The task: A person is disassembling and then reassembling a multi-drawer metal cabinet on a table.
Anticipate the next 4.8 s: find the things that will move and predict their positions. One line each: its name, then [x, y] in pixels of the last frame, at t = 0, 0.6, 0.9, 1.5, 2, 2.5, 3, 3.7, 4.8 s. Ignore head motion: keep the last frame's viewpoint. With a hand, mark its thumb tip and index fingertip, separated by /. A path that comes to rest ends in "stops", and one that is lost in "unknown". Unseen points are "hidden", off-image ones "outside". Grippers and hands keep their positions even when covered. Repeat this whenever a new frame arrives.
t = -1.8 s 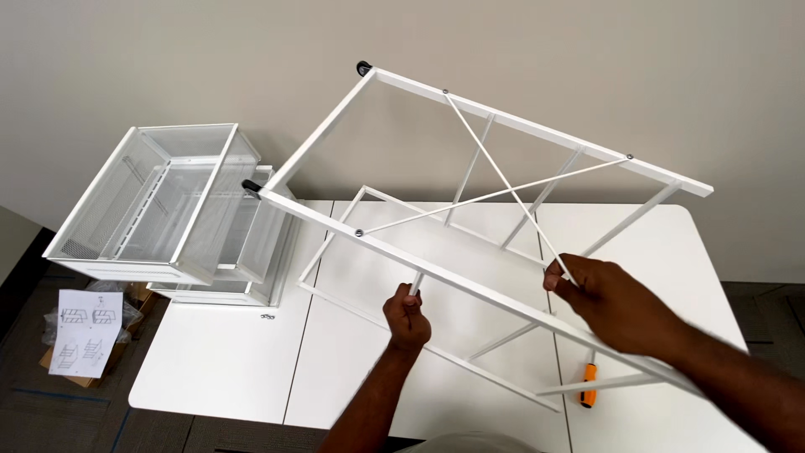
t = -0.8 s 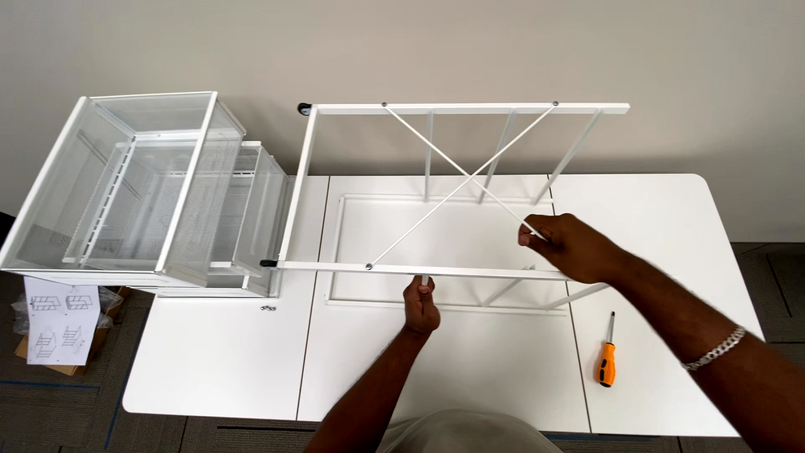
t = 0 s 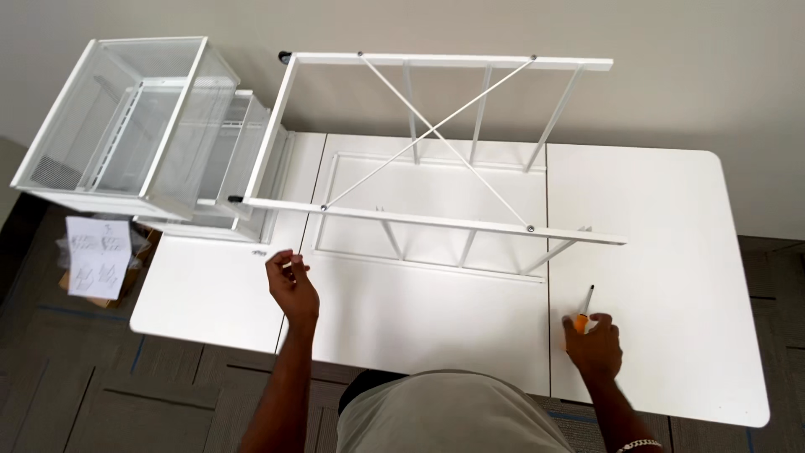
orange-handled screwdriver: [582, 317] [657, 292] [574, 276] [125, 190] [124, 196] [114, 207] [138, 201] [147, 192] [147, 178]
small metal screw: [323, 208] [323, 208] [323, 208] [323, 208] [322, 211] [320, 210] [297, 218] stops
left hand: [294, 258]/[292, 254] [285, 241]/[279, 232] [266, 224]/[274, 221] [308, 200]/[326, 193] [316, 199]/[328, 198] [320, 201]/[323, 202] [286, 179]/[304, 181] [328, 188]/[312, 174] [296, 176]/[308, 159]
right hand: [569, 317]/[594, 319] [655, 303]/[670, 293] unknown

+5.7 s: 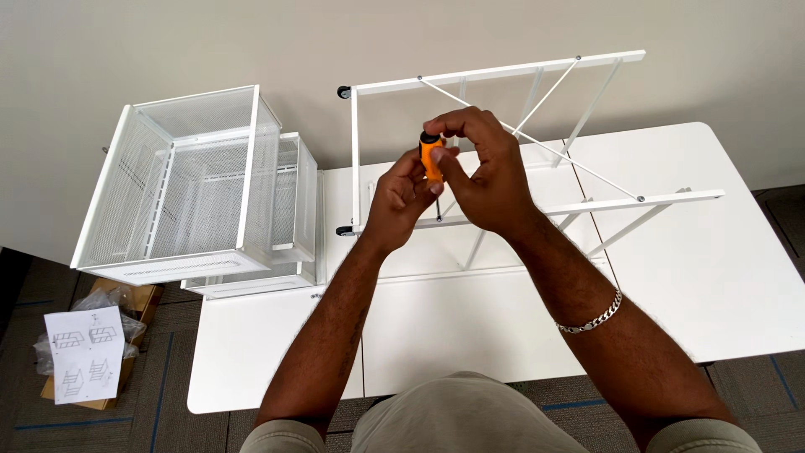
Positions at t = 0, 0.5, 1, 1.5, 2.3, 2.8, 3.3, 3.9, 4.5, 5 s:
orange-handled screwdriver: [433, 165] [443, 166] [440, 165] [447, 170] [445, 164] [447, 164] [463, 162] [448, 271] [428, 330] [440, 334]
small metal screw: [439, 219] [440, 220] [441, 222] [441, 223] [444, 222] [444, 220] [438, 212] [278, 306] [311, 299] [312, 298]
left hand: [449, 183]/[445, 147] [447, 182]/[443, 148] [453, 179]/[442, 143] [457, 182]/[441, 136] [455, 176]/[438, 126] [454, 185]/[436, 135] [436, 213]/[441, 204] [288, 302]/[282, 300] [316, 303]/[317, 300] [318, 301]/[313, 296]
right hand: [433, 149]/[428, 135] [440, 149]/[433, 137] [421, 159]/[433, 141] [432, 152]/[428, 139] [427, 156]/[431, 142] [428, 157]/[435, 143] [458, 138]/[467, 128] [440, 237]/[464, 249] [427, 319]/[444, 331] [440, 325]/[449, 334]

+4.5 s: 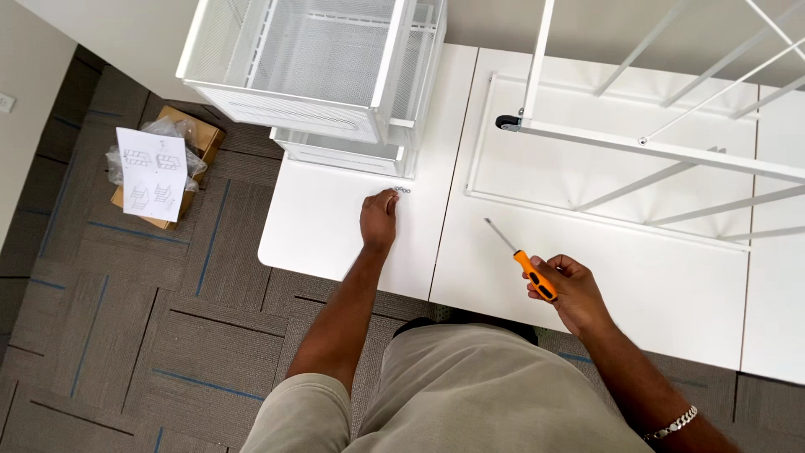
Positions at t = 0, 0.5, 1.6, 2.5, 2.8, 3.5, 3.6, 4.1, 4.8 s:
orange-handled screwdriver: [528, 267] [536, 274] outside outside outside outside outside outside outside
small metal screw: [394, 194] [393, 193] [417, 196] stops
left hand: [394, 199]/[395, 196] [395, 197]/[391, 191] [780, 229]/[792, 219] outside outside outside outside outside outside
right hand: [533, 256]/[545, 273] [542, 266]/[546, 277] outside outside outside outside outside outside outside

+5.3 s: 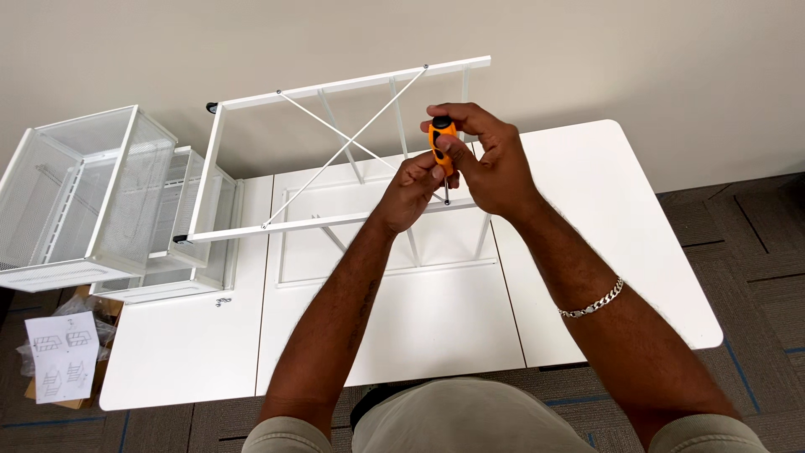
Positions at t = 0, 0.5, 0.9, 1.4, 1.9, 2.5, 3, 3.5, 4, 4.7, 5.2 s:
right hand: [434, 139]/[426, 113] [435, 134]/[429, 112] [427, 132]/[434, 119] [427, 131]/[428, 117] [437, 124]/[427, 115] [424, 143]/[441, 128] [424, 145]/[436, 125] [426, 149]/[444, 130] [428, 148]/[441, 124] [436, 140]/[431, 126] [423, 137]/[425, 120]

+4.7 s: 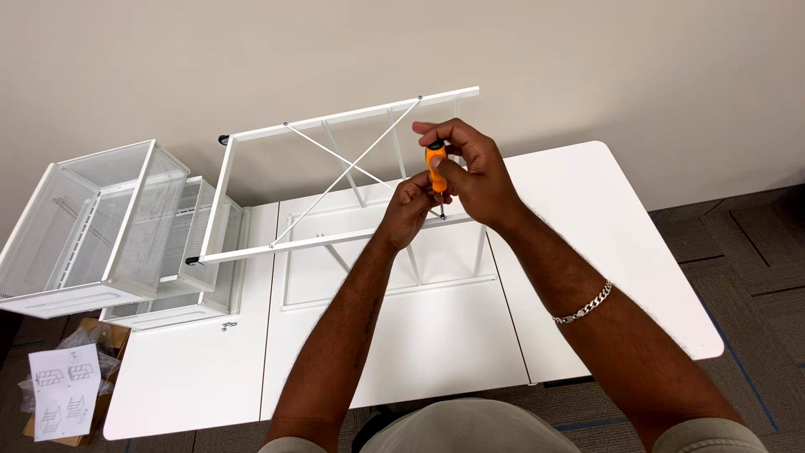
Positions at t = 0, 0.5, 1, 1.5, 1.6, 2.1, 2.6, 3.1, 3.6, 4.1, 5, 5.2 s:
orange-handled screwdriver: [436, 172] [428, 171] [434, 167] [431, 174] [430, 172] [437, 170] [449, 167] [465, 160] [483, 178] [328, 323] [317, 367] [317, 366]
small metal screw: [443, 216] [441, 218] [443, 216] [442, 217] [442, 217] [444, 217] [442, 218] [443, 218] [407, 215] [262, 326] [246, 335] [242, 336]
left hand: [442, 197]/[446, 188] [448, 198]/[440, 192] [452, 202]/[440, 189] [448, 198]/[444, 183] [449, 195]/[445, 180] [447, 199]/[441, 187] [442, 224]/[440, 213] [441, 221]/[441, 216] [405, 223]/[407, 214] [261, 334]/[263, 323] [247, 338]/[247, 336] [245, 339]/[240, 332]
right hand: [428, 159]/[423, 147] [416, 157]/[417, 142] [415, 162]/[420, 144] [421, 154]/[417, 140] [431, 148]/[416, 136] [437, 153]/[421, 135] [440, 157]/[438, 130] [465, 151]/[461, 124] [482, 156]/[497, 131] [327, 336]/[312, 334] [318, 376]/[310, 367] [318, 375]/[310, 366]

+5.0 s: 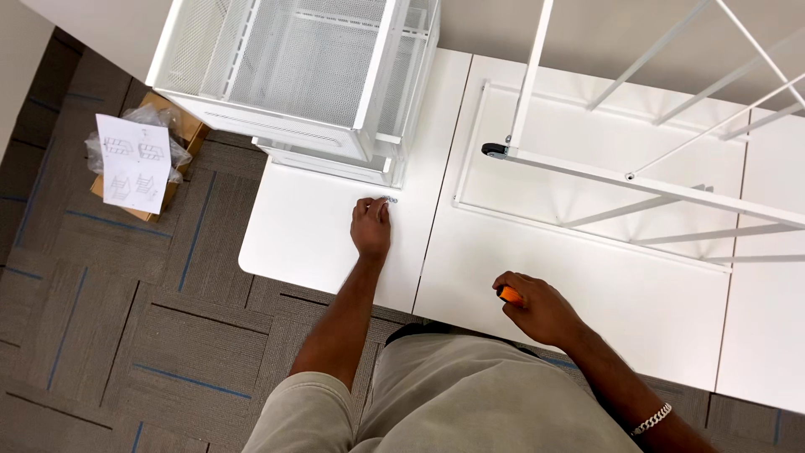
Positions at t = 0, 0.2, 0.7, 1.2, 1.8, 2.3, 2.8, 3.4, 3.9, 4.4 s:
white metal cabinet frame with casters: [667, 132] [667, 132] [667, 132] [667, 132] [667, 132] [705, 121] [717, 146] [670, 195] [660, 193] [661, 180]
orange-handled screwdriver: [509, 294] [513, 295] [571, 292] [782, 296] outside outside outside outside outside outside
left hand: [385, 207]/[384, 203] [385, 207]/[382, 198] [410, 218]/[408, 204] [508, 192]/[510, 176] [587, 180]/[588, 180] [580, 154]/[585, 180] [530, 97]/[538, 97] [522, 45]/[531, 42] outside/[559, 9] [485, 61]/[489, 52]
right hand: [511, 305]/[497, 289] [515, 306]/[501, 290] [563, 299]/[554, 291] [782, 256]/[779, 254] outside outside outside outside outside outside

